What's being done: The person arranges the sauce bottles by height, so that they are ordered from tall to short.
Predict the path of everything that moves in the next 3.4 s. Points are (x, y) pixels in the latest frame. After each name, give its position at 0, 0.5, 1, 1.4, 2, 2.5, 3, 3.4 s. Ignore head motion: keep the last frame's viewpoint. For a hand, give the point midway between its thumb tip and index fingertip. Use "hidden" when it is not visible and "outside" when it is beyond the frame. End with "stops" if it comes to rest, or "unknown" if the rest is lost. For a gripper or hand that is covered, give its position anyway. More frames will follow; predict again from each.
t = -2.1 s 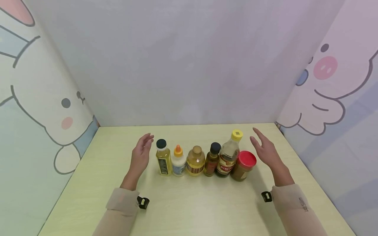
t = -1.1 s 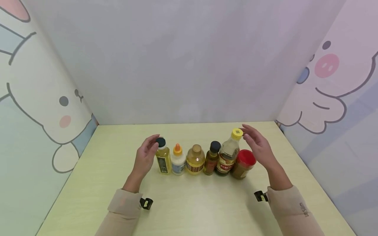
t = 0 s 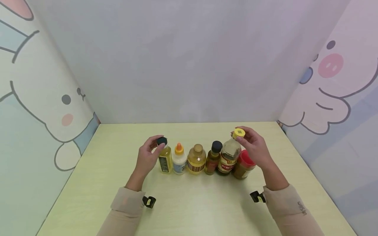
tall clear bottle with yellow cap: (230, 154) (230, 152) (228, 144) (224, 138) (217, 133) (208, 130) (201, 127) (195, 124)
right hand: (238, 134) (236, 130) (234, 120) (230, 115) (221, 109) (210, 104) (201, 101) (194, 98)

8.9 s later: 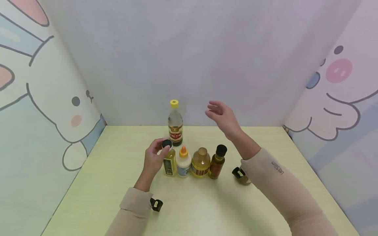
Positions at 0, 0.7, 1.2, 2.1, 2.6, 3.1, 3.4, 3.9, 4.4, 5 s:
square oil bottle with dark green cap: (169, 161) (170, 161) (170, 160) (170, 161) (169, 160) (170, 160) (169, 160) (169, 158) (171, 151) (175, 141)
left hand: (167, 144) (167, 144) (167, 144) (167, 145) (167, 144) (167, 145) (167, 144) (167, 141) (170, 133) (176, 124)
right hand: (208, 107) (219, 119) (225, 128) (224, 143) (221, 150) stops

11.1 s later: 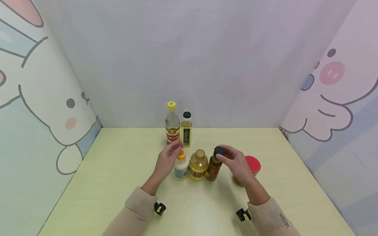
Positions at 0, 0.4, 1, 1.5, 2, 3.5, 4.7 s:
small red-labelled bottle with black cap: (214, 165) (214, 165) (215, 165) (214, 165) (215, 160) (207, 144) (199, 134)
left hand: (181, 146) (183, 152) (183, 154) stops
right hand: (218, 153) (218, 153) (218, 153) (218, 151) (218, 145) (210, 129) (200, 117)

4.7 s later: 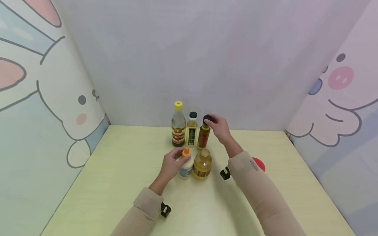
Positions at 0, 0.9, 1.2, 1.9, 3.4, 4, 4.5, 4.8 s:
right hand: (206, 117) (204, 117) (203, 117) (205, 117) (233, 130) (244, 143) (251, 152) (255, 156)

